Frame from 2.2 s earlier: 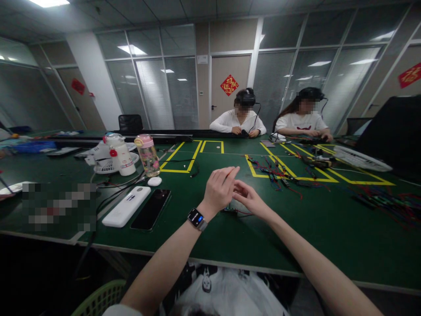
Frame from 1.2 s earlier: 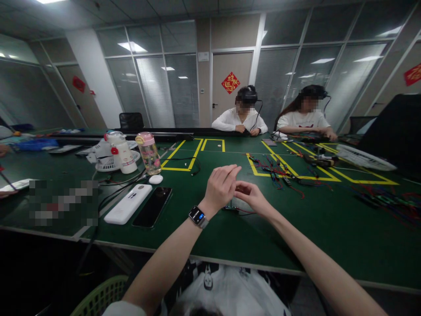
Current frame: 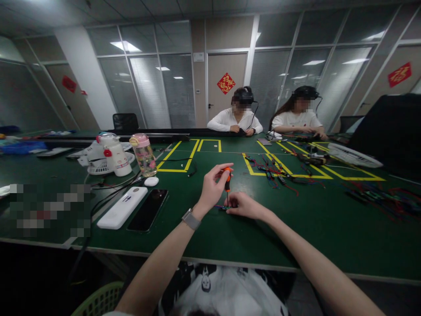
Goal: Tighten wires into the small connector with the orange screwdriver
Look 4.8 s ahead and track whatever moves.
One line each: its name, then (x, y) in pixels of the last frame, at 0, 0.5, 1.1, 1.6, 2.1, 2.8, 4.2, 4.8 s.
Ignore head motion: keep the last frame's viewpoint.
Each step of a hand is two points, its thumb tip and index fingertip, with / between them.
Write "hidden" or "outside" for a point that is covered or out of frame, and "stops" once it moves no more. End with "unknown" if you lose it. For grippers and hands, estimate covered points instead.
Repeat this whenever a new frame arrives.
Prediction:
left hand: (229, 171)/(234, 166) (229, 171)/(235, 166) (235, 177)/(236, 170) (233, 175)/(236, 168) (236, 171)/(243, 167) (228, 167)/(231, 163) (234, 171)/(240, 165) (237, 174)/(241, 167)
right hand: (227, 213)/(226, 209) (233, 213)/(228, 209) (228, 213)/(227, 209) (228, 212)/(226, 209) (230, 205)/(230, 203) (230, 206)/(230, 204) (227, 203)/(226, 201) (227, 204)/(231, 204)

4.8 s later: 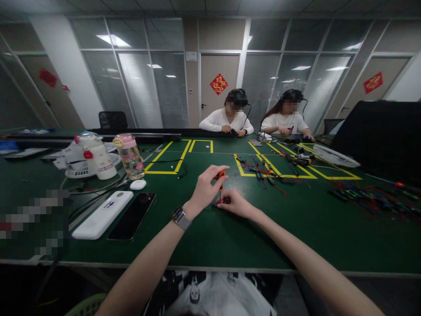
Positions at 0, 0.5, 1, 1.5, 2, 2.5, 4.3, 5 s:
left hand: (226, 176)/(230, 169) (227, 179)/(229, 172) (225, 178)/(227, 167) (224, 175)/(225, 170) (223, 174)/(227, 171) (225, 176)/(231, 171) (214, 171)/(221, 166) (226, 177)/(231, 172)
right hand: (217, 206)/(221, 206) (221, 208)/(220, 204) (220, 210)/(218, 207) (220, 211)/(217, 208) (218, 211)/(216, 208) (220, 212)/(217, 209) (264, 224)/(246, 209) (216, 214)/(212, 209)

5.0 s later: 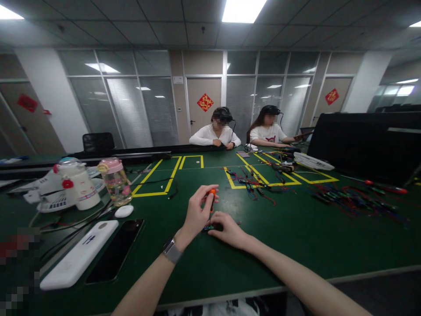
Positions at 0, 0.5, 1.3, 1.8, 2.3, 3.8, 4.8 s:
left hand: (214, 194)/(219, 188) (205, 187)/(210, 182) (207, 188)/(212, 182) (207, 188)/(212, 180) (212, 193)/(216, 183) (207, 190)/(214, 181) (210, 192)/(212, 189)

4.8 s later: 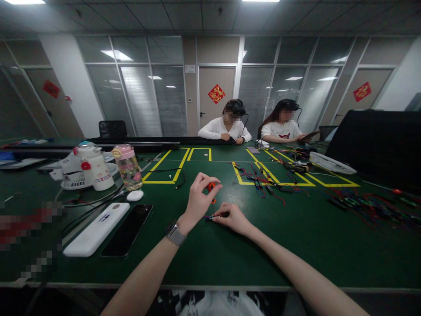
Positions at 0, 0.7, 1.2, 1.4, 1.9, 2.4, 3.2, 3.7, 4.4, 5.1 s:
left hand: (219, 185)/(220, 183) (218, 183)/(223, 174) (219, 185)/(220, 180) (214, 182)/(222, 173) (215, 183)/(221, 173) (217, 183)/(220, 174) (213, 179)/(219, 171) (215, 181)/(222, 173) (218, 184)/(219, 181) (215, 180)/(222, 174)

